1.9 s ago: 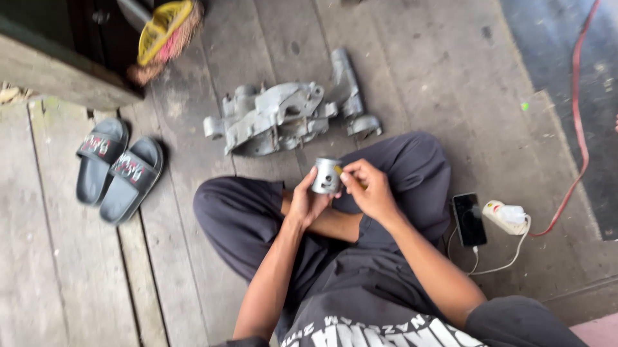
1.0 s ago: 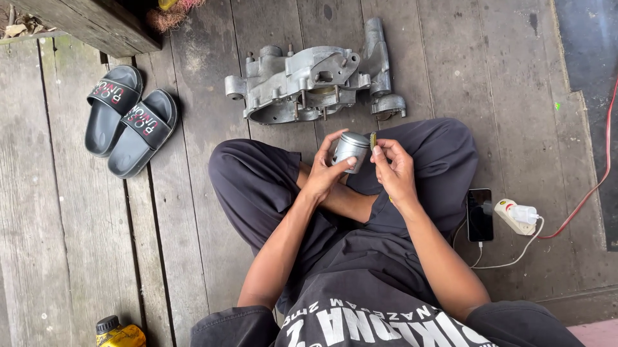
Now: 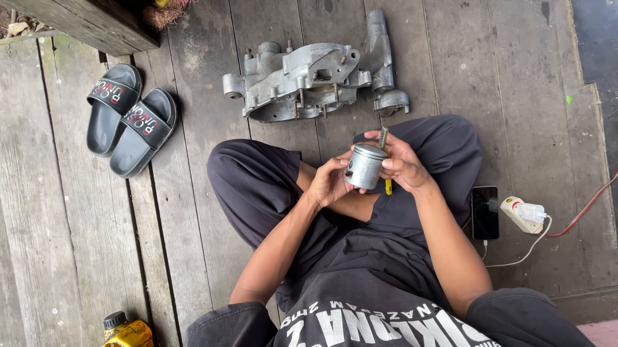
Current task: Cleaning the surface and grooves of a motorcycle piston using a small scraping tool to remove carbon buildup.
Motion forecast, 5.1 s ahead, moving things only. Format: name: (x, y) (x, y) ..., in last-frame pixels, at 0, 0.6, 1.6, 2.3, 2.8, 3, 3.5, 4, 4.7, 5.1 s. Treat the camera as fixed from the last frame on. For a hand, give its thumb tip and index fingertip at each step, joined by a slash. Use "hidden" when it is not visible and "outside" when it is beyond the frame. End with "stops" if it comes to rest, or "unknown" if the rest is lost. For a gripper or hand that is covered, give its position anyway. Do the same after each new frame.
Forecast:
silver motorcycle piston: (365, 167) (348, 160) (345, 155) (344, 157) (345, 158) (346, 160) (346, 159) (345, 157) stops
small yellow-handled wire brush: (386, 162) (384, 152) (380, 168) (382, 170) (380, 181) (382, 177) (384, 172) (387, 164) (374, 181) (386, 164)
left hand: (346, 162)/(370, 147) (338, 159)/(354, 148) (329, 146)/(355, 149) (335, 136)/(358, 139) (336, 137)/(355, 137) (339, 139)/(358, 138) (334, 135)/(356, 139) (333, 133)/(356, 140) (328, 131)/(357, 138) (328, 131)/(357, 140)
right hand: (385, 163)/(367, 133) (365, 157)/(366, 128) (369, 159)/(366, 156) (364, 166)/(361, 160) (362, 172)/(360, 168) (365, 166)/(362, 164) (365, 163)/(362, 159) (364, 160)/(362, 158) (353, 170)/(351, 167) (362, 159)/(360, 155)

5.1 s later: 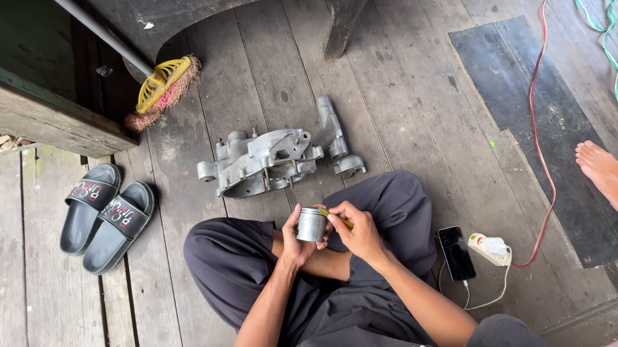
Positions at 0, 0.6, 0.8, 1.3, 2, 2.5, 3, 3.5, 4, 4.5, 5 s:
small yellow-handled wire brush: (348, 225) (348, 226) (348, 225) (346, 239) (351, 221) (348, 231) (338, 238) (343, 232) (343, 225) (339, 227) (335, 235)
left hand: (296, 203)/(322, 207) (298, 202)/(323, 206) (298, 202)/(323, 205) (299, 204)/(322, 204) (303, 205)/(323, 206) (306, 206)/(326, 205) (296, 203)/(317, 201) (295, 203)/(318, 203) (292, 203)/(314, 202) stops
right hand: (327, 223)/(324, 220) (329, 223)/(327, 219) (329, 226)/(328, 223) (325, 233)/(323, 230) (333, 222)/(333, 221) (330, 228)/(327, 226) (320, 233)/(317, 232) (324, 228)/(322, 224) (324, 224)/(322, 222) (321, 230)/(319, 226) (316, 233)/(315, 230)

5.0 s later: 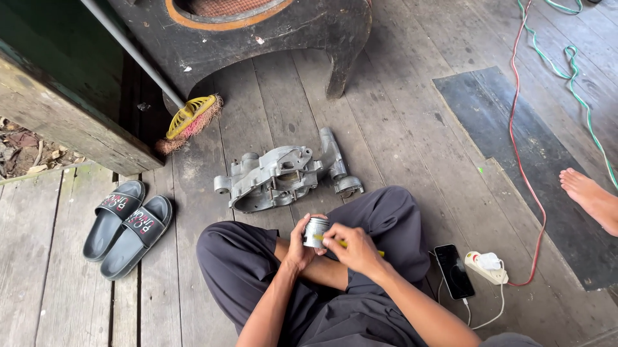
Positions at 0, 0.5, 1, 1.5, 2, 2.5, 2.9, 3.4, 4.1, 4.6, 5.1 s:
small yellow-handled wire brush: (344, 244) (340, 246) (344, 235) (335, 246) (337, 228) (335, 232) (338, 232) (334, 248) (337, 242) (340, 245) (345, 238)
left hand: (307, 213)/(323, 215) (305, 211)/(323, 213) (303, 210)/(322, 213) (295, 209)/(318, 211) (292, 209)/(316, 210) (294, 210)/(316, 212) (295, 212)/(318, 213) (293, 210)/(316, 210) (295, 211)/(318, 212) (301, 214)/(322, 216) (308, 217)/(325, 219)
right hand: (327, 241)/(326, 239) (325, 241)/(322, 237) (327, 231)/(326, 229) (318, 238)/(315, 237) (321, 226)/(318, 224) (318, 228)/(316, 226) (323, 229)/(320, 227) (318, 239)/(315, 237) (321, 235)/(319, 231) (323, 241)/(321, 237) (330, 236)/(329, 233)

